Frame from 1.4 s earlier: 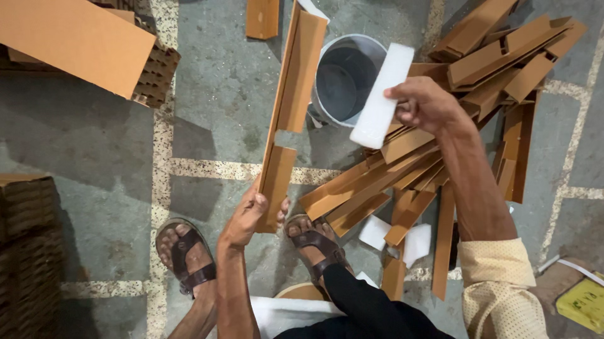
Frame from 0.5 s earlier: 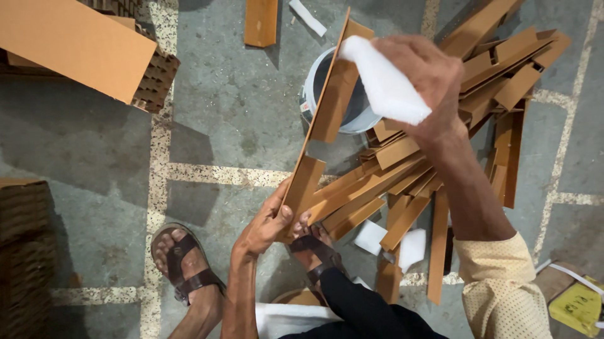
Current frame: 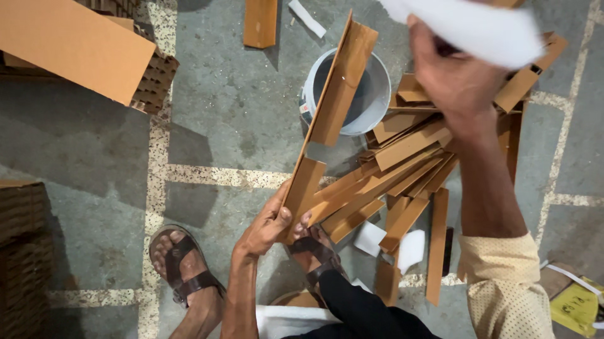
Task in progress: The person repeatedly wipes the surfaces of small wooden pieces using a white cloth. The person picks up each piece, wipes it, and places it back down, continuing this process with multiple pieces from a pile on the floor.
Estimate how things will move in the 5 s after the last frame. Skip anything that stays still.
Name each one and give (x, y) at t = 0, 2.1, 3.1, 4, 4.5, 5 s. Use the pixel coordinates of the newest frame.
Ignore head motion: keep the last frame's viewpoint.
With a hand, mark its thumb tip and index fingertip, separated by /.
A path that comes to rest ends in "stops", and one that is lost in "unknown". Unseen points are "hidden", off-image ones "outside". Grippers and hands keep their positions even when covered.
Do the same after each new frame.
notched brown angle strip: (321, 134) (269, 127) (251, 143) (243, 147) (250, 155) (250, 154)
white foam wiping strip: (462, 26) (285, 43) (278, 100) (271, 163) (262, 137) (278, 154)
left hand: (286, 212)/(303, 175) (257, 196)/(271, 164) (229, 177)/(261, 167) (233, 174)/(248, 163) (241, 171)/(255, 179) (241, 173)/(258, 173)
right hand: (417, 26)/(418, 6) (300, 30)/(299, 38) (270, 129)/(269, 127) (273, 182)/(263, 179) (261, 155)/(259, 149) (289, 169)/(278, 168)

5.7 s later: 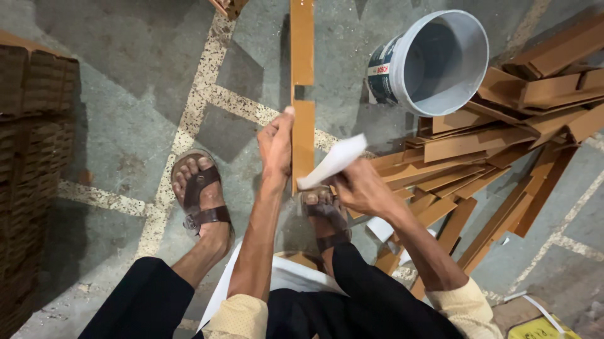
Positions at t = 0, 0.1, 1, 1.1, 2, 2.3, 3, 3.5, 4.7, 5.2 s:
notched brown angle strip: (302, 89) (295, 89) (299, 70) (297, 69) (310, 63) (309, 68) (308, 64) (307, 66) (304, 66) (301, 64)
white foam wiping strip: (333, 161) (371, 136) (439, 141) (509, 97) (518, 48) (481, 72) (334, 126) (342, 118) (387, 110) (336, 123)
left hand: (287, 112)/(301, 124) (281, 106)/(298, 119) (278, 107)/(302, 114) (278, 111)/(306, 114) (301, 123)/(312, 127) (301, 126)/(314, 127) (304, 122)/(317, 130) (302, 123)/(313, 130) (295, 121)/(305, 131) (294, 119)/(304, 123)
right hand: (341, 170)/(327, 164) (348, 156)/(340, 151) (395, 146)/(395, 135) (446, 100)/(454, 88) (482, 75)/(483, 73) (459, 95)/(459, 99) (331, 126)/(326, 113) (339, 135)/(323, 128) (364, 133)/(357, 125) (334, 137)/(322, 125)

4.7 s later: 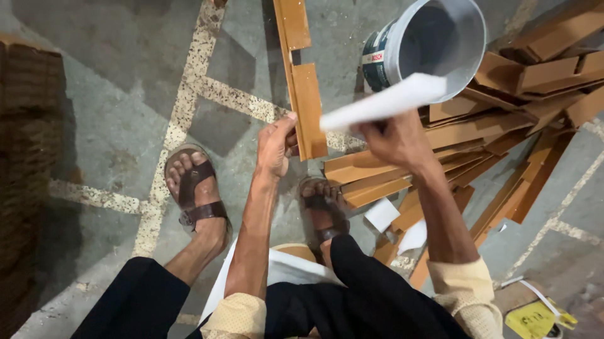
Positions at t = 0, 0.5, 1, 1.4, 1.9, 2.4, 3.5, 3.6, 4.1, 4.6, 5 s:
notched brown angle strip: (299, 58) (296, 57) (293, 63) (289, 61) (276, 75) (278, 75) (242, 103) (241, 99) (277, 95) (287, 95) (291, 90)
white foam wiping strip: (384, 103) (332, 116) (378, 74) (374, 104) outside outside (328, 114) (304, 128) (349, 128) (369, 150) (406, 134)
left hand: (291, 115)/(301, 125) (289, 113)/(300, 117) (286, 120)/(285, 99) (276, 119)/(277, 98) (251, 124)/(253, 104) (252, 121)/(255, 102) (195, 110)/(210, 89) (210, 110)/(221, 88) (263, 117)/(253, 73) (281, 110)/(258, 64) (275, 111)/(251, 64)
right hand: (360, 126)/(353, 118) (331, 130)/(318, 118) (353, 87)/(349, 82) (350, 131)/(347, 125) outside (321, 15)/(319, 8) (280, 121)/(285, 104) (265, 115)/(270, 101) (316, 119)/(319, 107) (328, 115)/(340, 92) (348, 112)/(358, 103)

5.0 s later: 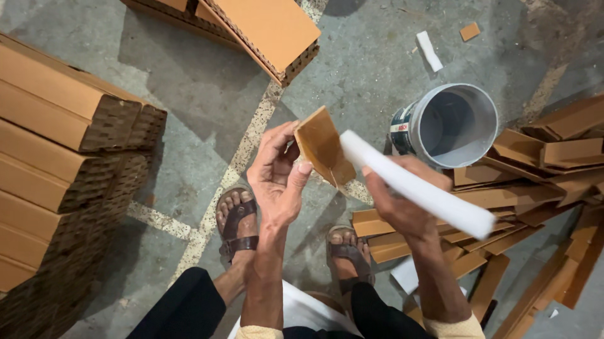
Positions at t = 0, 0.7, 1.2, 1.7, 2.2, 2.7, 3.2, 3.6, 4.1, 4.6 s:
notched brown angle strip: (324, 146) (329, 149) (336, 158) (343, 160) (344, 158) (340, 146) (341, 144) (354, 159) (330, 152) (344, 162)
white foam wiping strip: (415, 186) (418, 219) (387, 218) (410, 229) (438, 232) (381, 206) (459, 195) (470, 114) (486, 106) (471, 148)
left hand: (311, 160)/(297, 127) (321, 167)/(307, 133) (333, 177)/(318, 140) (341, 183)/(327, 143) (338, 183)/(325, 143) (333, 172)/(325, 137) (329, 154)/(340, 150) (334, 169)/(349, 166) (320, 177)/(343, 166) (321, 175)/(341, 174)
right hand: (368, 166)/(376, 159) (369, 188)/(376, 178) (355, 181)/(373, 162) (378, 188)/(390, 177) (385, 179)/(397, 172) (360, 185)/(366, 184) (419, 175)/(435, 172) (450, 125)/(453, 114) (464, 128)/(462, 124) (467, 155)/(466, 164)

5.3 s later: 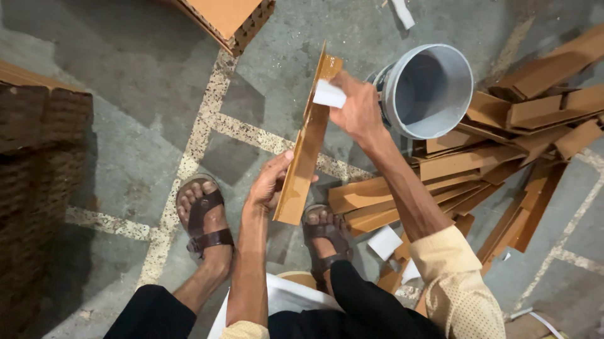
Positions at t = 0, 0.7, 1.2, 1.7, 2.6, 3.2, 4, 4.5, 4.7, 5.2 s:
notched brown angle strip: (308, 137) (313, 132) (312, 126) (313, 115) (315, 113) (316, 109) (315, 108) (307, 105) stops
white foam wiping strip: (329, 94) (341, 32) (330, 129) (345, 83) (338, 98) (382, 159) (380, 163) (342, 45) (344, 53) (361, 26)
left hand: (289, 154)/(305, 153) (296, 151)/(301, 164) (295, 151)/(303, 158) (297, 137)/(308, 144) (300, 133)/(308, 151) (296, 125)/(311, 142) (300, 126)/(311, 143) (288, 129)/(299, 153) (289, 129)/(291, 158) (286, 130)/(298, 151)
right hand: (327, 95)/(334, 84) (337, 60)/(335, 49) (331, 155)/(323, 149) (339, 103)/(338, 97) (334, 121)/(331, 113) (346, 173)/(347, 170) (343, 170)/(350, 159) (338, 67)/(337, 61) (339, 82)/(336, 76) (350, 47)/(351, 40)

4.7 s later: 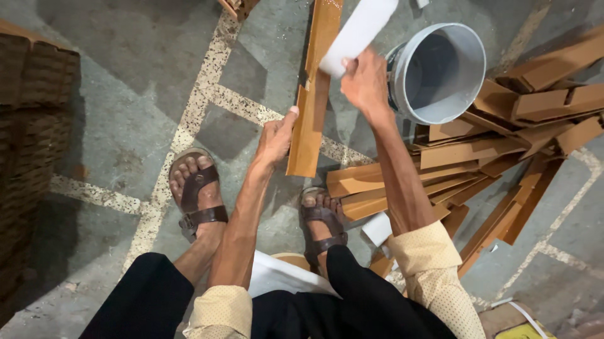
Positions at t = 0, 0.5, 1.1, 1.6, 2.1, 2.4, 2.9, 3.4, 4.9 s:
white foam wiping strip: (359, 33) (380, 3) (342, 59) (336, 158) (358, 115) (353, 167) (359, 120) (382, 157) (360, 76)
left hand: (293, 109)/(293, 139) (290, 109)/(301, 132) (299, 110)/(298, 138) (296, 103)/(308, 122) (304, 102)/(313, 122) (304, 102)/(312, 124) (303, 101)/(313, 124) (299, 102)/(313, 121) (290, 110)/(302, 117)
right hand: (350, 63)/(348, 57) (367, 25)/(369, 18) (341, 89)/(337, 88) (338, 167)/(329, 164) (337, 128)/(337, 119) (338, 179)/(339, 169) (337, 137)/(338, 129) (354, 156)/(355, 146) (332, 94)/(332, 85)

